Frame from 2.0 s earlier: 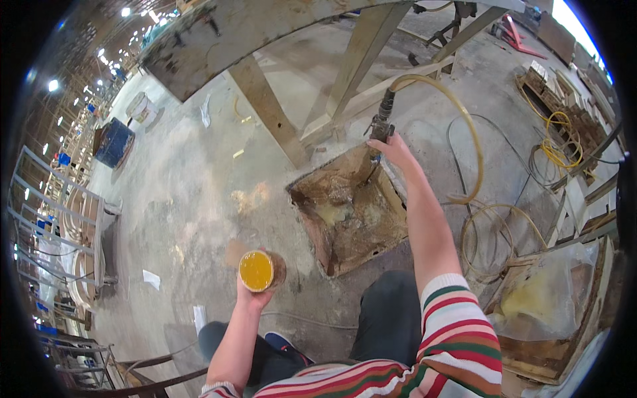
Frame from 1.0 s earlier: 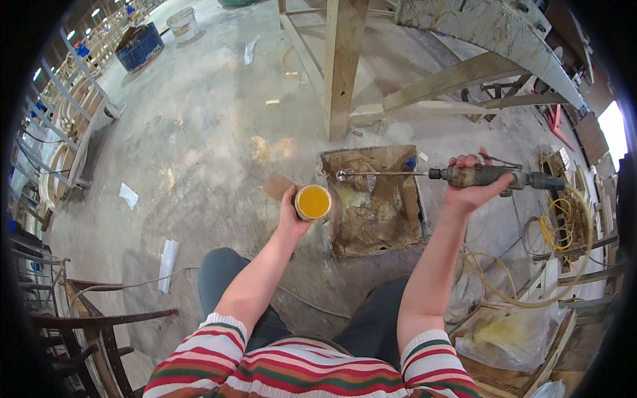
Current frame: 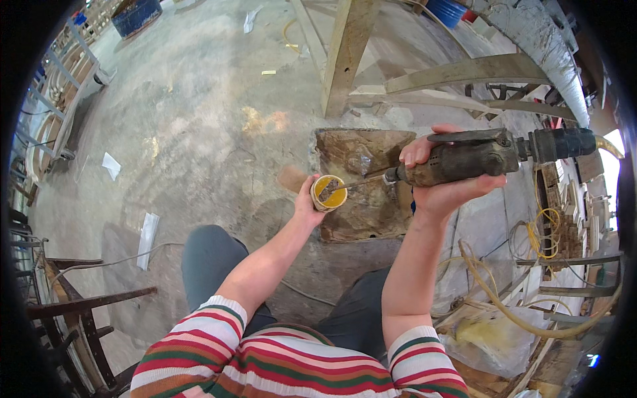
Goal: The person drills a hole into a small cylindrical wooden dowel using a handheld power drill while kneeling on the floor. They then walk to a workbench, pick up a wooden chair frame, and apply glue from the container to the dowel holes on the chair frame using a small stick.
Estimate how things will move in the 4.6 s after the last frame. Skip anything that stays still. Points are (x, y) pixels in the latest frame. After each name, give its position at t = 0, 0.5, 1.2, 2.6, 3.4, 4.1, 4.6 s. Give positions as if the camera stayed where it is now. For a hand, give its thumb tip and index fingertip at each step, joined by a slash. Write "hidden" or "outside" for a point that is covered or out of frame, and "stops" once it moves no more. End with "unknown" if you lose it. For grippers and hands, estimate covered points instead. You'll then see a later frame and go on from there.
small cup of yellow glue: (329, 193) (337, 196) (338, 198) (342, 203) stops
pneumatic drill with mixing rod: (468, 160) (459, 159) (456, 159) (450, 158) (448, 163) (447, 164) (456, 163)
left hand: (310, 177)/(318, 175) (318, 179)/(326, 177) (322, 181)/(331, 180) (328, 185)/(337, 184) (329, 187)/(339, 188) stops
right hand: (510, 194)/(435, 128) (502, 187)/(424, 134) (497, 186)/(420, 137) (498, 176)/(411, 126) (493, 190)/(403, 152) (493, 190)/(408, 153) (501, 189)/(417, 149)

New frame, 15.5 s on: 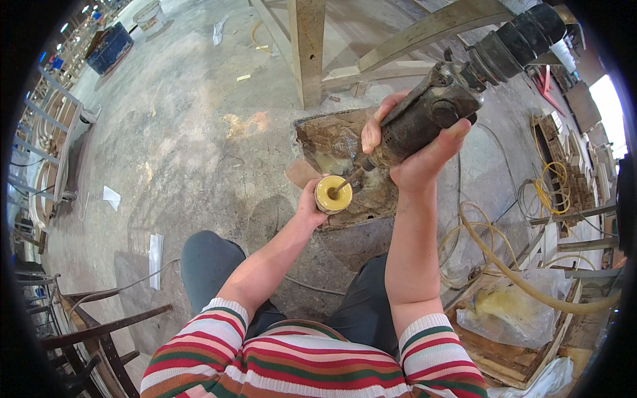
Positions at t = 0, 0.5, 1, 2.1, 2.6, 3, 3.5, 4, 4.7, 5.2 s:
right hand: (479, 129)/(382, 108) (480, 132)/(382, 111) (482, 136)/(383, 108) (477, 135)/(382, 104) (474, 134)/(379, 105) (472, 133)/(378, 106) (475, 136)/(379, 110) (481, 141)/(381, 108) (452, 132)/(372, 110) (463, 134)/(375, 111)

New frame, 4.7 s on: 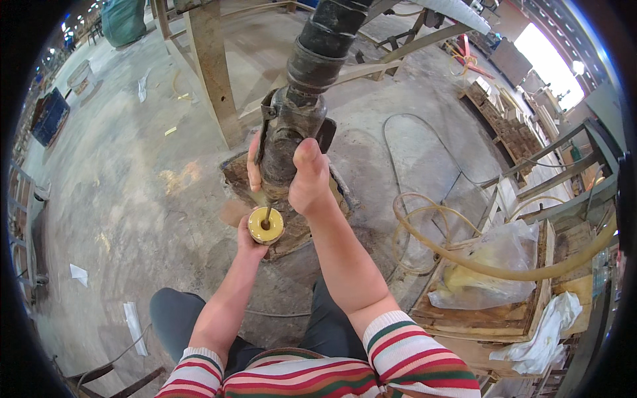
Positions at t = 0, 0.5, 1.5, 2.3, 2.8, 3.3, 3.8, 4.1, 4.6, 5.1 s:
pneumatic drill with mixing rod: (294, 134) (296, 137) (300, 137) (300, 136) (299, 139) (299, 143) (308, 137) stops
right hand: (314, 143)/(255, 145) (325, 142)/(257, 145) (347, 137)/(264, 144) (345, 137)/(263, 143) (350, 136)/(269, 138) (355, 136)/(274, 140) (361, 132)/(273, 139) (363, 131)/(275, 137) (361, 132)/(275, 139) (359, 134)/(275, 140)

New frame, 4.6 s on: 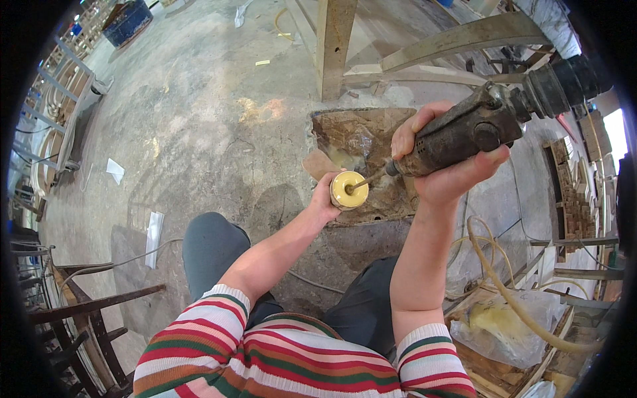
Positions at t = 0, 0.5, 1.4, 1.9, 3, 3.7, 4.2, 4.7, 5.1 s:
small cup of yellow glue: (348, 190) (350, 191) (349, 191) (348, 191) (349, 189) (349, 189) (340, 180) (346, 184) (347, 189)
pneumatic drill with mixing rod: (464, 133) (463, 134) (467, 135) (469, 136) (457, 132) (454, 131) (444, 142) (447, 134) (425, 134)
right hand: (517, 158)/(424, 117) (516, 159)/(424, 118) (520, 160)/(426, 120) (522, 164)/(427, 116) (505, 159)/(417, 109) (505, 157)/(415, 112) (477, 185)/(389, 108) (490, 177)/(390, 115) (468, 180)/(377, 128)

